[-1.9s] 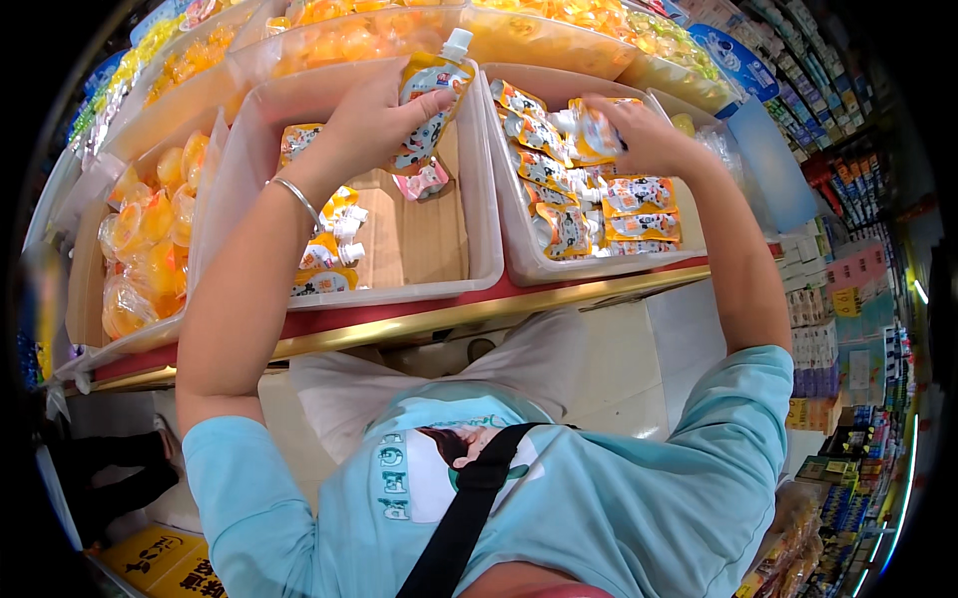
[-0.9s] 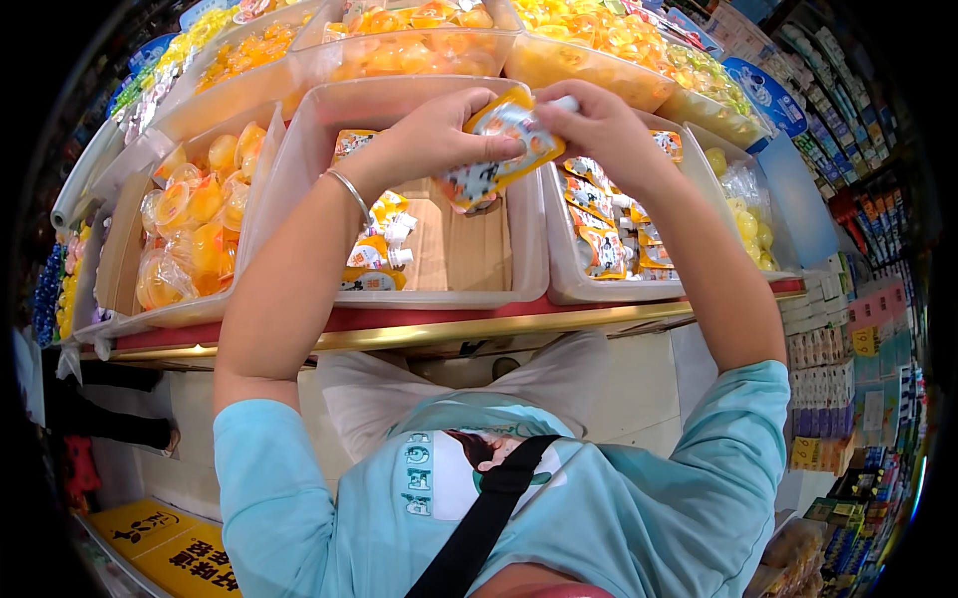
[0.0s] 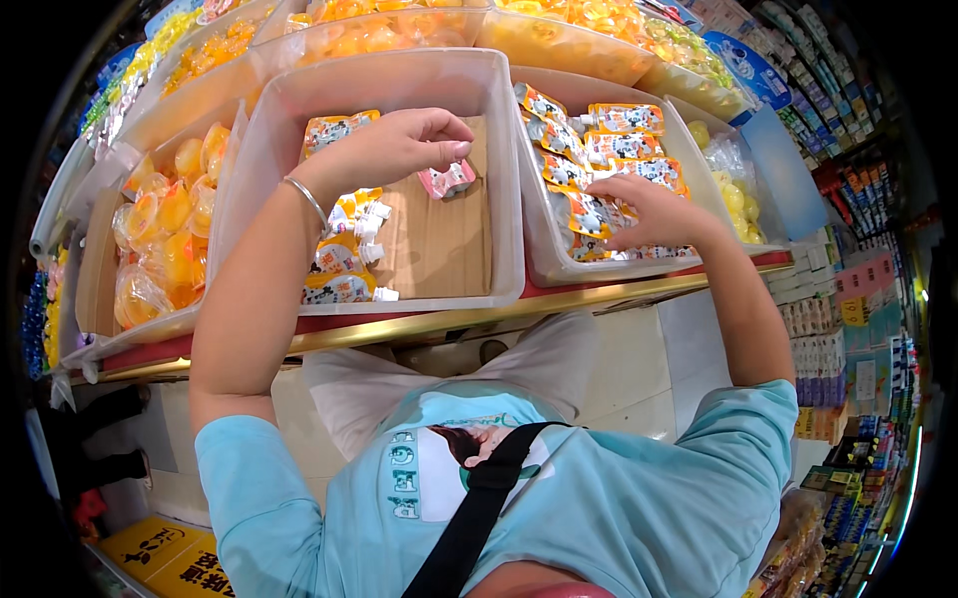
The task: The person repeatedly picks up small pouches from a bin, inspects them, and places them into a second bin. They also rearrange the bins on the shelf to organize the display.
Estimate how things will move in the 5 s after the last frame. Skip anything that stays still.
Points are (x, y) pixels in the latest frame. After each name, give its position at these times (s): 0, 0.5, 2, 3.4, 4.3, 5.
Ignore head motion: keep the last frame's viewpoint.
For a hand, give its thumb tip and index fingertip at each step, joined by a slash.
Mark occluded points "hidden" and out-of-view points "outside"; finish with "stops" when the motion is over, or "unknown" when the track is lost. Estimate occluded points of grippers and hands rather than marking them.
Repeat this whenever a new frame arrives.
orange spouted jelly pouch: (596, 214) hidden hidden (572, 218) stops
orange spouted jelly pouch: (338, 130) (338, 130) (454, 57) (515, 72) (642, 223) (654, 212)
left hand: (462, 151)/(467, 145) (429, 161)/(420, 149) (445, 28)/(435, 9) (459, 64)/(440, 17) (446, 96)/(446, 75) (367, 200)/(360, 191)
right hand: (613, 246)/(588, 192) (598, 237)/(587, 216) (430, 100)/(420, 74) (521, 99)/(512, 49) (674, 243)/(656, 233) (435, 170)/(434, 156)

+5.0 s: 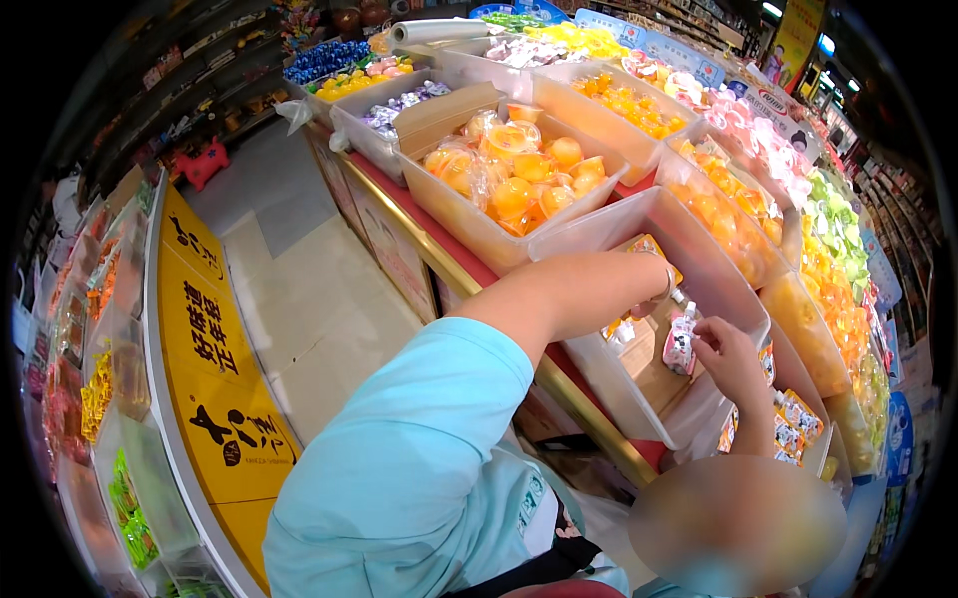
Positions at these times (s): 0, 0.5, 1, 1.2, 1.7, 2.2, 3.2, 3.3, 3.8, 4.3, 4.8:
orange spouted jelly pouch: (771, 484) (789, 477) (789, 477) (789, 477) (789, 477) (789, 477) hidden hidden hidden hidden hidden
orange spouted jelly pouch: hidden (786, 304) (806, 306) (812, 308) (808, 312) (796, 308) (804, 298) (817, 322) (767, 488) (763, 492) hidden
left hand: (628, 310)/(626, 299) (753, 272)/(743, 269) (765, 302)/(772, 290) (765, 307)/(777, 293) (764, 306)/(772, 293) (764, 306)/(778, 287) (763, 293)/(777, 274) (760, 262)/(764, 241) (746, 272)/(751, 262) (745, 279)/(747, 268) (704, 316)/(706, 298)
right hand: (698, 342)/(703, 333) (733, 295)/(742, 281) (728, 301)/(725, 294) (730, 304)/(728, 291) (727, 310)/(724, 298) (720, 307)/(718, 299) (752, 299)/(760, 281) (810, 299)/(812, 288) (767, 496)/(770, 487) (772, 503)/(786, 498) (692, 363)/(701, 357)

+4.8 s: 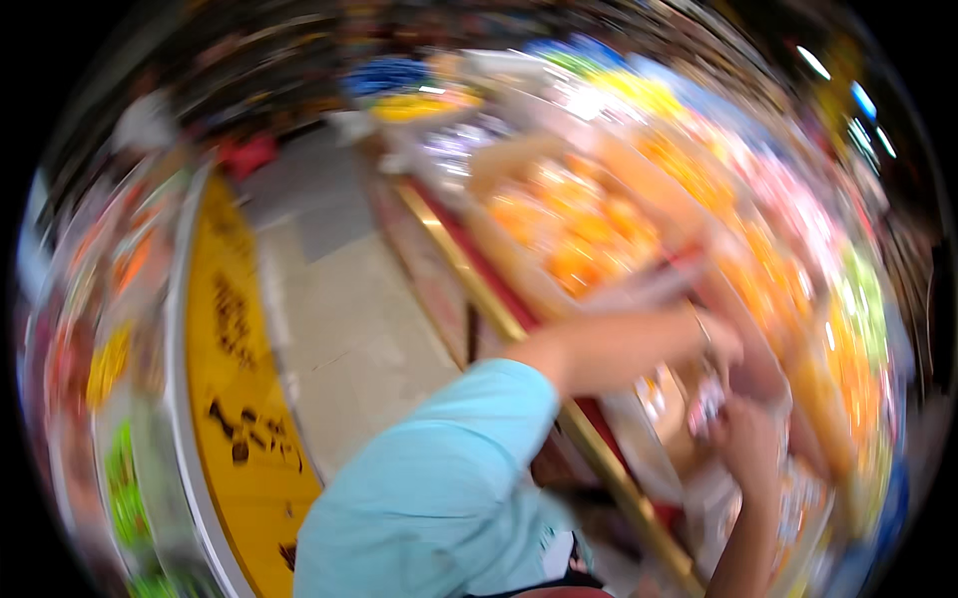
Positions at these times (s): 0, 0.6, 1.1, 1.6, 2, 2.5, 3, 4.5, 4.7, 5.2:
orange spouted jelly pouch: hidden hidden (770, 354) (751, 379) (776, 377) (786, 376) (786, 379) stops
orange spouted jelly pouch: hidden hidden (785, 318) (780, 345) (774, 309) (770, 318) (772, 332) (764, 356) (765, 356) (761, 340)
left hand: (732, 385)/(735, 367) (665, 389)/(659, 365) (788, 333)/(778, 322) (789, 359)/(790, 335) (785, 323)/(784, 305) (776, 326)/(782, 309) (773, 342)/(786, 327) (765, 369)/(782, 351) (766, 370)/(781, 352) (778, 341)/(781, 320)
right hand: (716, 429)/(724, 424) (692, 403)/(692, 408) (769, 369)/(780, 356) (765, 382)/(770, 366) (776, 385)/(782, 372) (761, 373)/(766, 354) (756, 374)/(763, 356) (747, 379)/(762, 358) (748, 379)/(762, 358) (756, 373)/(763, 355)

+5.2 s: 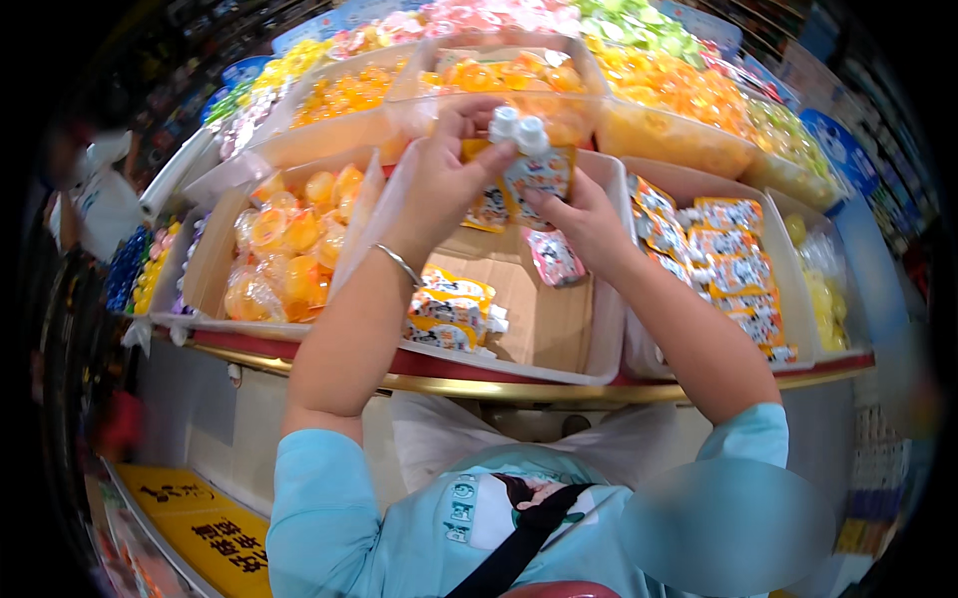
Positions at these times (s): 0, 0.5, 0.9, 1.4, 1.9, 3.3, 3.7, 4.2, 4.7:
orange spouted jelly pouch: (539, 179) (682, 187) (753, 296) (749, 291) stops
orange spouted jelly pouch: (488, 161) (479, 125) (512, 150) (519, 159) (543, 240) (671, 300) stops
orange spouted jelly pouch: (485, 211) (485, 211) (485, 211) (485, 211) (485, 211) (485, 211) (508, 203) (544, 191) (591, 178)
left hand: (510, 141)/(502, 118) (491, 120)/(487, 110) (515, 136)/(515, 130) (515, 136)/(519, 136) (550, 201)/(561, 202) (485, 124)/(495, 115) (527, 113)/(530, 106) (547, 138)/(545, 125) (586, 215)/(588, 186)
right hand: (528, 190)/(526, 164) (678, 169)/(679, 172) (746, 285)/(753, 275) (752, 274)/(757, 250) (560, 259)/(541, 179) (609, 227)/(608, 204) (499, 209)/(486, 185) (521, 202)/(504, 182) (639, 166)/(628, 147)

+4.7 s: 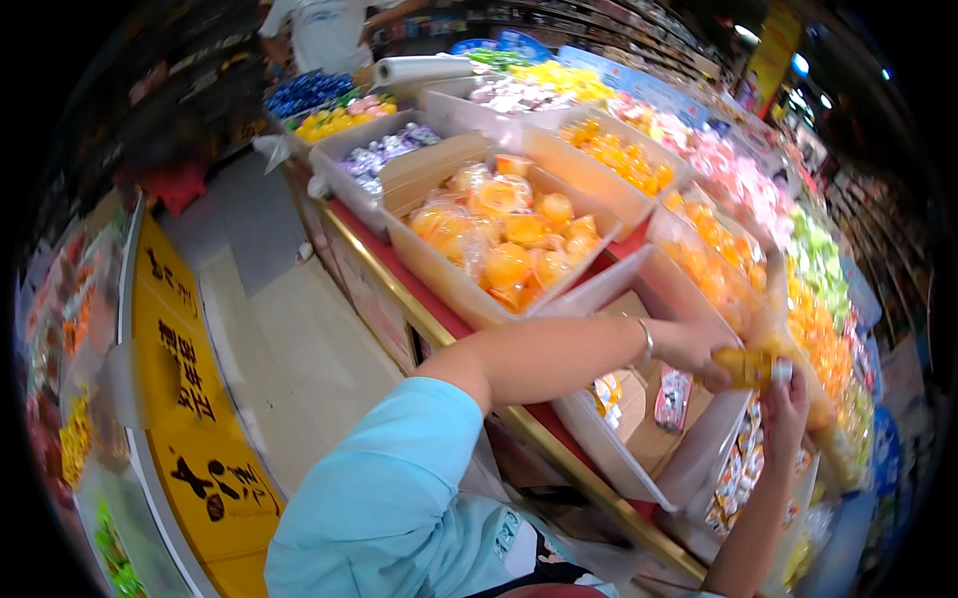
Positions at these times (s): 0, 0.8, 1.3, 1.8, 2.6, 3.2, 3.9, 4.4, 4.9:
orange spouted jelly pouch: (747, 368) (711, 356) (711, 358) (703, 364) (795, 377) hidden hidden hidden hidden
left hand: (725, 387)/(733, 368) (713, 373)/(737, 354) (715, 370)/(739, 352) (701, 381)/(702, 363) (714, 351)/(734, 338) (705, 345)/(715, 335) (609, 409)/(612, 386) (611, 384)/(619, 366) (731, 313)/(724, 299)
right hand: (769, 377)/(769, 360) (724, 390)/(738, 371) (724, 393)/(737, 373) (737, 369)/(741, 358) (785, 401)/(796, 379) (742, 427)/(753, 390) (760, 404)/(760, 390) (761, 393)/(772, 377) (731, 336)/(738, 317)

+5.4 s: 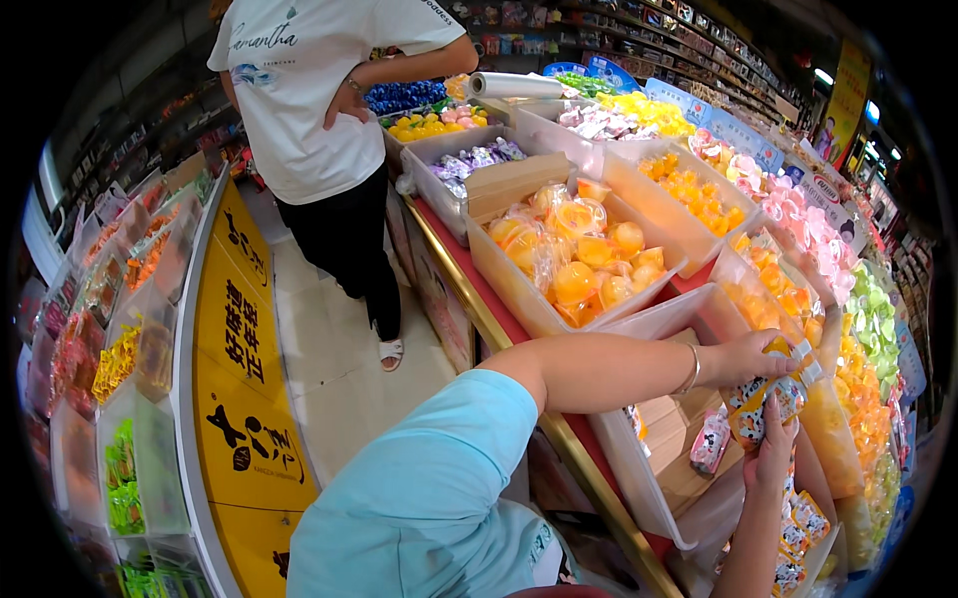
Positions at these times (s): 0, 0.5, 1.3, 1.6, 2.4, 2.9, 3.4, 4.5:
left hand: (795, 366)/(794, 360) (792, 354)/(791, 340) (785, 354)/(794, 336) (783, 359)/(794, 334) (778, 379)/(790, 354) (784, 382)/(792, 366) (785, 409)/(798, 355) (756, 421)/(780, 382)
right hand: (774, 398)/(774, 384) (777, 401)/(782, 391) (774, 397)/(777, 380) (772, 399)/(775, 383) (761, 403)/(772, 388) (749, 402)/(771, 378) (773, 400)/(768, 384) (810, 395)/(811, 386)

